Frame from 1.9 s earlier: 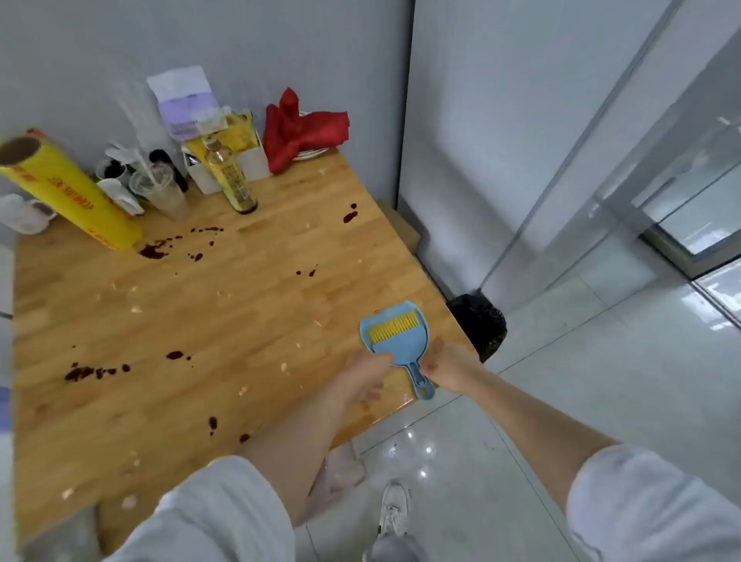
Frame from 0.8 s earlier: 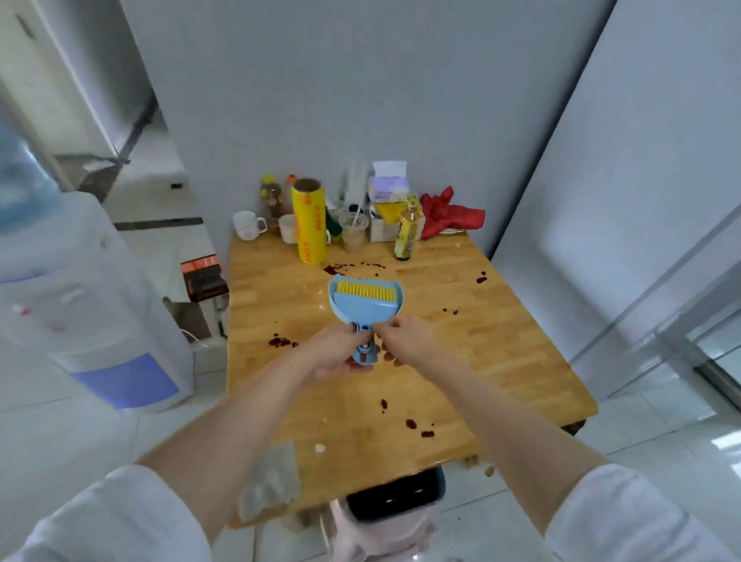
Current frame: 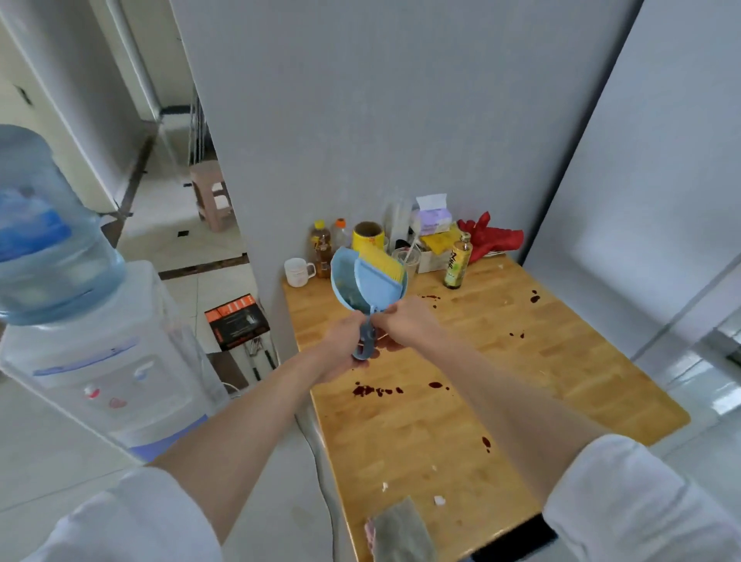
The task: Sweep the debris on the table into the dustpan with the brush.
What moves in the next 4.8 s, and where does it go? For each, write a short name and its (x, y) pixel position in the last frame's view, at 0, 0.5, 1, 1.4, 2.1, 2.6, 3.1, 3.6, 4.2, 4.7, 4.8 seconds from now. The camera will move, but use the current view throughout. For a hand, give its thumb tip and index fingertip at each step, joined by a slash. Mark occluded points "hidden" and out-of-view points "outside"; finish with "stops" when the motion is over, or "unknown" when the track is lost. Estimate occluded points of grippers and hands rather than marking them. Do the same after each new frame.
blue dustpan: (357, 284) (334, 276) (312, 297) (279, 316) (270, 355) (286, 363) (288, 361) (284, 367) (293, 412) (311, 481) (314, 485)
blue hand brush with yellow bristles: (380, 278) (368, 249) (412, 322) (362, 318) (341, 314) (321, 325) (302, 329) (280, 337) (343, 350) (454, 452) (454, 469)
left hand: (366, 323)/(378, 331) (326, 292)/(323, 304) (297, 304)/(290, 322) (262, 326)/(253, 339) (251, 361)/(241, 372) (269, 370)/(261, 382) (273, 367)/(264, 381) (269, 373)/(260, 387) (272, 419)/(259, 431) (285, 485)/(273, 504) (289, 491)/(277, 511)
right hand: (374, 323)/(378, 332) (394, 255)/(390, 262) (422, 313)/(423, 319) (372, 304)/(372, 315) (350, 305)/(351, 308) (332, 310)/(331, 318) (310, 314)/(311, 324) (291, 324)/(291, 335) (362, 346)/(359, 347) (473, 441)/(476, 447) (473, 455)/(478, 461)

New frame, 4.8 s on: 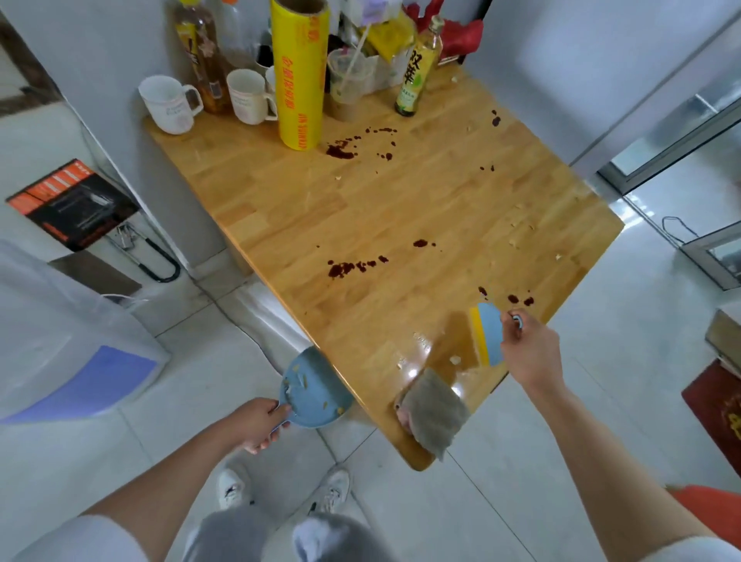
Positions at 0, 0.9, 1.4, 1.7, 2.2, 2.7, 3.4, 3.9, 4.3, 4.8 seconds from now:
blue dustpan: (315, 389) (323, 400) (322, 398) (323, 402) (321, 415) (416, 375) (501, 269) (479, 246) (493, 236) (463, 220)
blue hand brush with yellow bristles: (486, 334) (390, 350) (371, 355) (358, 371) (368, 382) (536, 347) (583, 256) (515, 245) (562, 210) (490, 181)
left hand: (288, 405)/(281, 430) (295, 419)/(291, 445) (295, 416)/(291, 444) (295, 421)/(290, 448) (290, 441)/(281, 466) (375, 407)/(373, 434) (487, 302)/(495, 325) (481, 276)/(497, 295) (503, 263)/(516, 276) (471, 252)/(487, 262)
right hand: (510, 316)/(507, 318) (407, 332)/(403, 339) (388, 336)/(385, 346) (380, 353)/(374, 364) (394, 366)/(387, 373) (576, 332)/(563, 343) (616, 238)/(601, 240) (533, 223)/(523, 229) (580, 185)/(572, 193) (507, 162)/(505, 165)

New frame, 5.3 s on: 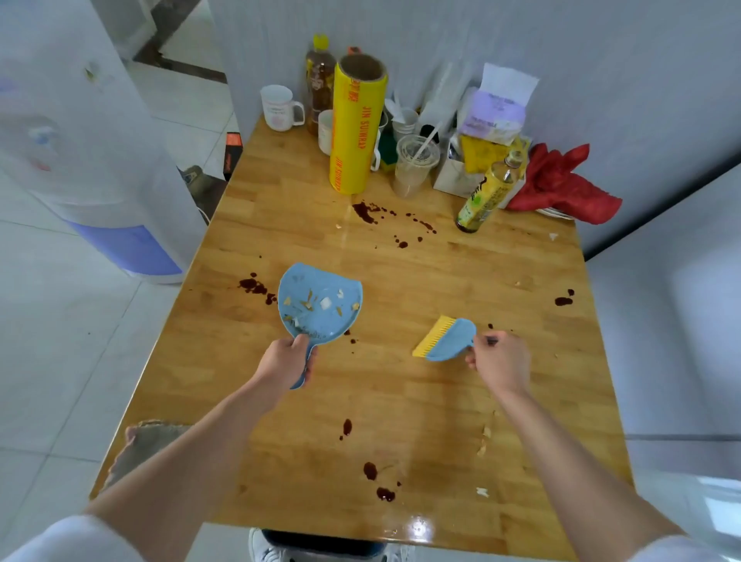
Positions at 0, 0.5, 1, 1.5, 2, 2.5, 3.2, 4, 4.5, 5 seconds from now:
blue dustpan: (318, 304) (249, 272) (278, 278) (331, 289) (361, 318) (411, 362) (445, 462) outside outside outside
blue hand brush with yellow bristles: (446, 338) (328, 219) (369, 294) (469, 351) (476, 394) (497, 399) (537, 401) (517, 478) (525, 548) outside
left hand: (303, 340)/(314, 360) (242, 308)/(256, 324) (269, 312)/(280, 329) (323, 324)/(333, 343) (351, 351)/(361, 372) (398, 389)/(406, 418) (433, 498)/(440, 539) outside outside outside
right hand: (480, 339)/(473, 344) (359, 214)/(352, 215) (404, 288)/(395, 294) (515, 355)/(501, 353) (518, 398)/(505, 404) (538, 394)/(525, 398) (549, 387)/(544, 392) (536, 469)/(524, 463) (547, 542)/(529, 530) outside

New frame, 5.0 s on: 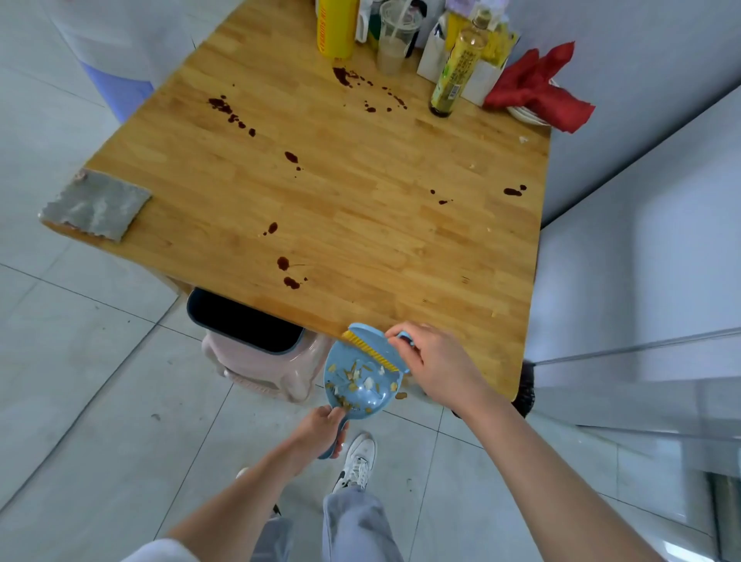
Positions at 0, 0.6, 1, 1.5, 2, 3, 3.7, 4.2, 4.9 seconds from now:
blue dustpan: (361, 378) (411, 395) (420, 398) (401, 417) (440, 322) (456, 155) (437, 162) (420, 187) (494, 249)
blue hand brush with yellow bristles: (375, 346) (501, 297) (453, 352) (427, 368) (554, 282) (562, 128) (498, 133) (485, 148) (538, 189)
left hand: (340, 413)/(342, 430) (386, 420)/(391, 439) (398, 431)/(404, 444) (373, 459)/(375, 477) (411, 357)/(417, 386) (454, 186)/(463, 192) (443, 189)/(450, 193) (430, 215)/(438, 220) (499, 279)/(508, 281)
right hand: (393, 337)/(385, 337) (518, 288)/(509, 290) (474, 344)/(464, 342) (452, 351)/(442, 358) (599, 267)/(585, 275) (585, 114)/(575, 120) (513, 126)/(502, 128) (500, 136)/(490, 140) (553, 168)/(547, 174)

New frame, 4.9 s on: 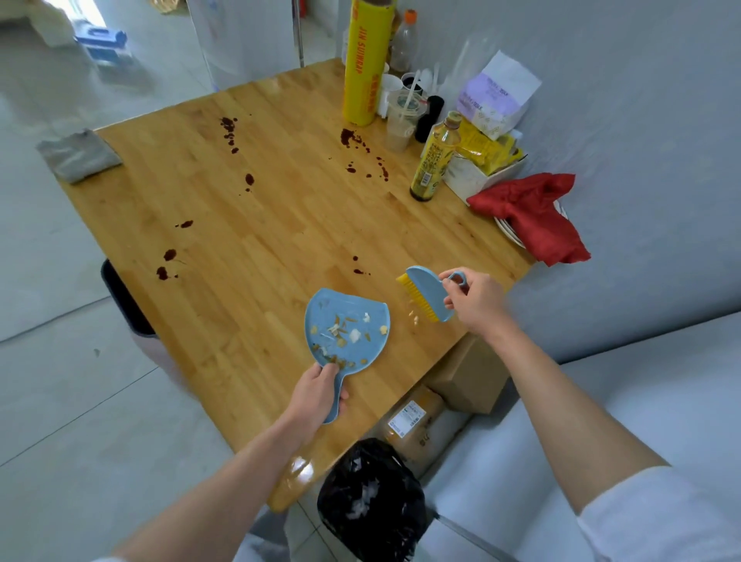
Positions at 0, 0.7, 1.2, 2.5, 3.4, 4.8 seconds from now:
blue dustpan: (346, 331) (434, 445) (414, 429) (408, 435) (429, 445) (325, 388)
blue hand brush with yellow bristles: (425, 293) (409, 313) (408, 317) (437, 394) (463, 403) (316, 396)
left hand: (333, 365)/(344, 373) (415, 486)/(427, 494) (416, 465)/(422, 465) (406, 477)/(411, 477) (425, 509)/(432, 501) (293, 422)/(294, 436)
right hand: (449, 278)/(440, 281) (420, 305)/(412, 306) (420, 311)/(411, 313) (442, 368)/(436, 379) (478, 369)/(473, 381) (284, 432)/(285, 441)

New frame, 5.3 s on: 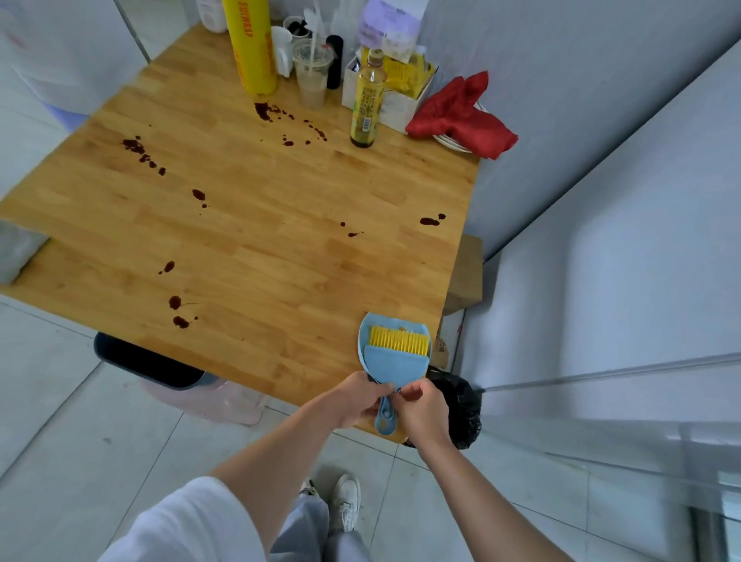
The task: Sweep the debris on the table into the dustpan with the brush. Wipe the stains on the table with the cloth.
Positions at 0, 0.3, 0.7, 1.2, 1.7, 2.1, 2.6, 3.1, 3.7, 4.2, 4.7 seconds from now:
grey cleaning cloth: (17, 250) (17, 250) (17, 250) (17, 250) (10, 254) (48, 281) (54, 127) (109, 101) (275, 148) (264, 162) (276, 161)
yellow roll of cling film: (251, 44) (251, 44) (251, 44) (251, 44) (251, 44) (251, 44) (251, 44) (251, 44) (251, 44) (271, 24) outside
left hand: (394, 388)/(394, 388) (390, 392)/(378, 379) (343, 362)/(329, 349) (16, 235)/(26, 237) outside outside outside (57, 14)/(52, 18) (197, 26)/(215, 27) (221, 9)/outside outside
right hand: (390, 390)/(401, 395) (394, 390)/(403, 396) (398, 352)/(410, 371) (84, 235)/(102, 257) outside (9, 240)/(12, 232) outside (23, 10)/(50, 24) (236, 103)/(233, 109) (249, 111)/(238, 113) (255, 114)/(247, 117)

